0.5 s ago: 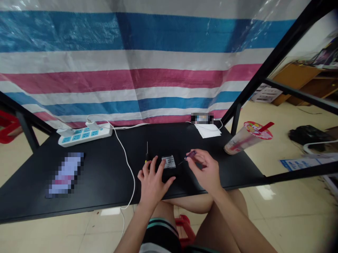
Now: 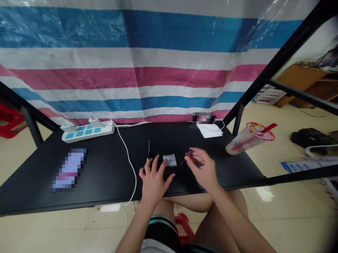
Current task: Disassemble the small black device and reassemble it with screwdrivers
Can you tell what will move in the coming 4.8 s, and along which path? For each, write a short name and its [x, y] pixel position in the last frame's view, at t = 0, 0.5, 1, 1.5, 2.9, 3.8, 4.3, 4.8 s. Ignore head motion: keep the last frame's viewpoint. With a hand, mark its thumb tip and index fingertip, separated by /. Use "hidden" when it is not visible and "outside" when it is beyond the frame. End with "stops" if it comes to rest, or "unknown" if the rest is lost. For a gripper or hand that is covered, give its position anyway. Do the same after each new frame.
yellow and black screwdriver: [149, 154] [149, 154] [149, 154] [149, 154] [197, 183] [185, 148] [184, 148] [180, 151]
left hand: [170, 173]/[166, 161] [168, 172]/[163, 159] [157, 166]/[150, 158] [163, 174]/[156, 157] [167, 179]/[163, 168] [167, 168]/[160, 152] [168, 168]/[160, 152] [169, 170]/[161, 152]

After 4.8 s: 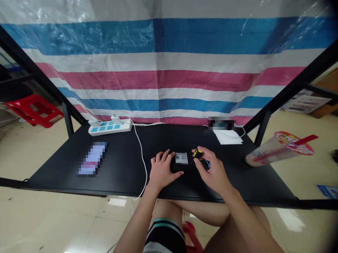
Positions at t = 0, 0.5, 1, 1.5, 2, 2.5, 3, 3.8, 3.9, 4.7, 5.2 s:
right hand: [195, 161]/[197, 148] [199, 160]/[203, 155] [199, 163]/[205, 159] [201, 163]/[203, 161] [201, 162]/[204, 158] [200, 163]/[205, 157] [201, 163]/[202, 158] stops

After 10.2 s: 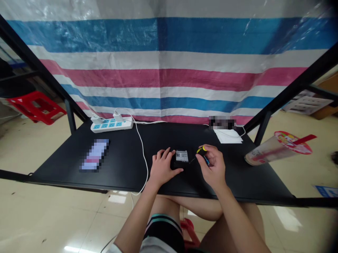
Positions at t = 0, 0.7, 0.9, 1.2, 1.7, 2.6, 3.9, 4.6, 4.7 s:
yellow and black screwdriver: [200, 153] [208, 150] [209, 151] [211, 151] [214, 153] [226, 164] [207, 156] [187, 151] [187, 150]
tiny silver screw: hidden hidden hidden hidden [181, 158] hidden [169, 137] stops
left hand: [181, 170]/[174, 152] [184, 166]/[178, 154] [187, 164]/[183, 159] [185, 163]/[182, 157] [181, 161]/[179, 158] [166, 137]/[169, 136] [182, 170]/[175, 149] stops
right hand: [198, 157]/[203, 149] [206, 152]/[220, 148] [207, 153]/[222, 150] [209, 153]/[224, 150] [214, 154]/[230, 152] [227, 164]/[246, 164] [204, 160]/[220, 154] [185, 156]/[192, 148] [184, 155]/[189, 147]

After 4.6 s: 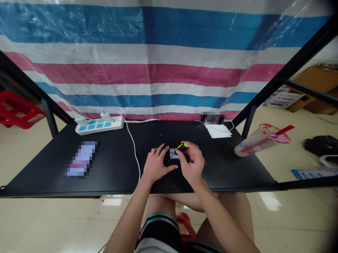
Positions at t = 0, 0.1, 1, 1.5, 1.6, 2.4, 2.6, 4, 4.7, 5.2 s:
yellow and black screwdriver: [181, 148] [180, 147] [174, 146] [175, 147] [175, 147] [174, 147] [174, 146] [175, 149] [176, 147] [174, 147]
right hand: [178, 153]/[185, 144] [177, 152]/[183, 144] [174, 150]/[175, 145] stops

